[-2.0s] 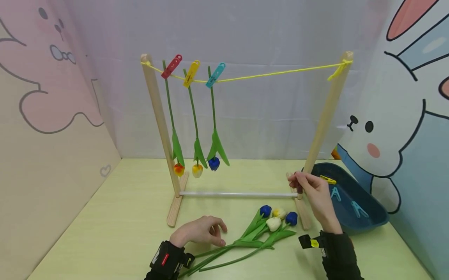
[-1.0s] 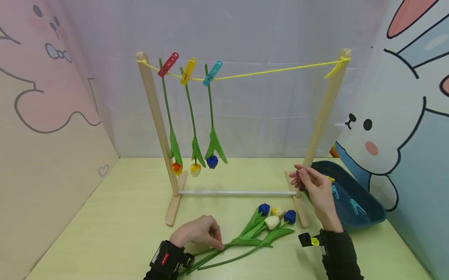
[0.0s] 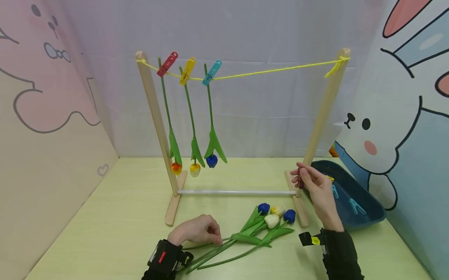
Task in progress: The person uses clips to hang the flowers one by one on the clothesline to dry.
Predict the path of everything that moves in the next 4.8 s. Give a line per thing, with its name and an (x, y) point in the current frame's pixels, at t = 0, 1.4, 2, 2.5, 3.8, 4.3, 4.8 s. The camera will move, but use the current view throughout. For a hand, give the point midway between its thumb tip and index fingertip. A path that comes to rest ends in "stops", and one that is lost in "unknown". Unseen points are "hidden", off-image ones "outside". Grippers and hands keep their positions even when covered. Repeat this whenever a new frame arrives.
white tulip: (235, 237) (228, 220) (228, 206) (225, 188) (202, 181) (194, 185) (190, 181)
left hand: (220, 243) (215, 226) (215, 215) (211, 192) (183, 176) (179, 179) (189, 178)

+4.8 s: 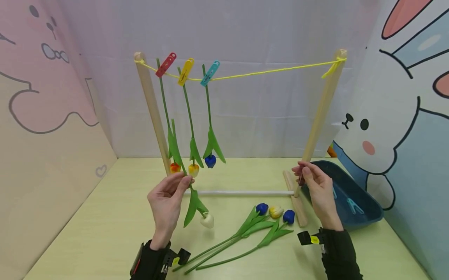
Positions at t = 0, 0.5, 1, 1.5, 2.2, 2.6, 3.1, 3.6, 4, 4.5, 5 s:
white tulip: (189, 180) (200, 174) (208, 169) (216, 159) (224, 152) (228, 146) (229, 136) (234, 126) (236, 121) stops
dark purple clip: (301, 177) (300, 173) (299, 166) (296, 154) (285, 136) (280, 120) (276, 93) (263, 79) (257, 72) (253, 69) (247, 69)
left hand: (187, 178) (202, 176) (210, 172) (217, 167) (225, 157) (229, 151) (230, 140) (235, 130) (234, 127) (232, 126) (237, 121)
right hand: (300, 165) (298, 163) (297, 158) (295, 147) (288, 130) (284, 115) (279, 92) (264, 77) (259, 68) (257, 60) (252, 56)

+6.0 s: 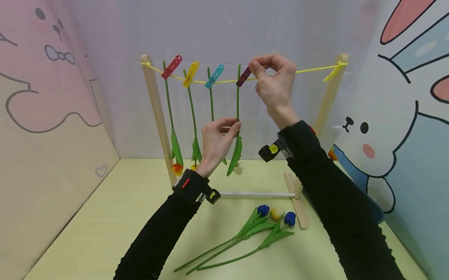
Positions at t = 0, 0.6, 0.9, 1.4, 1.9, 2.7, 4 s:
left hand: (240, 123) (239, 122) (239, 122) (239, 122) (239, 123) (234, 134) (236, 209)
right hand: (248, 62) (247, 65) (247, 65) (247, 66) (247, 65) (268, 80) (332, 156)

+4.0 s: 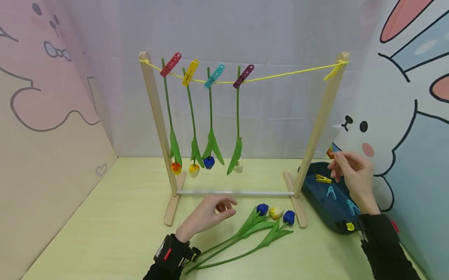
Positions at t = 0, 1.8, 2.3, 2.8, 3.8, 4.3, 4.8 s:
light blue clip: (330, 192) hidden (331, 184) (329, 175) (299, 187) (298, 185) (303, 186)
left hand: (236, 209) (231, 218) (231, 218) (232, 220) (231, 237) (231, 241) (229, 243)
right hand: (332, 155) (321, 196) (321, 189) (332, 172) (300, 174) (302, 174) (304, 174)

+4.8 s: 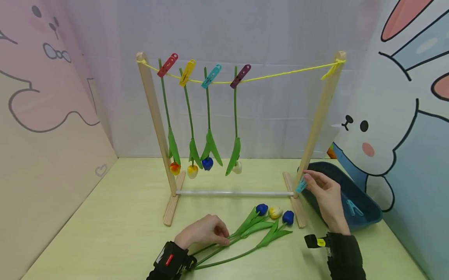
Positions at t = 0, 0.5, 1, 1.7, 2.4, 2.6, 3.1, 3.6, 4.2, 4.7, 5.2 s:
blue tulip: (233, 236) (232, 235) (231, 232) (229, 222) (227, 208) (227, 206) (227, 199) (223, 193) (216, 189) (212, 188) (210, 186)
left hand: (228, 243) (227, 242) (227, 239) (224, 228) (221, 214) (222, 212) (221, 204) (216, 194) (208, 188) (202, 188) (197, 188)

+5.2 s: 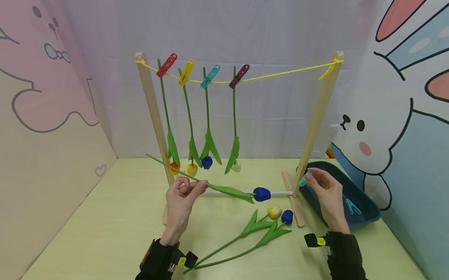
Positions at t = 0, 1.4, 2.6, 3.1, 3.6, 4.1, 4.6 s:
blue tulip: (210, 185) (222, 169) (246, 149) (250, 142) (254, 135) (257, 129) (258, 126)
light blue clip: (304, 180) (307, 170) (307, 132) (304, 119) (301, 110) (294, 98) (291, 91)
left hand: (196, 187) (223, 175) (247, 157) (250, 150) (253, 145) (257, 137) (258, 133)
right hand: (307, 172) (312, 162) (310, 126) (308, 112) (305, 100) (297, 90) (295, 81)

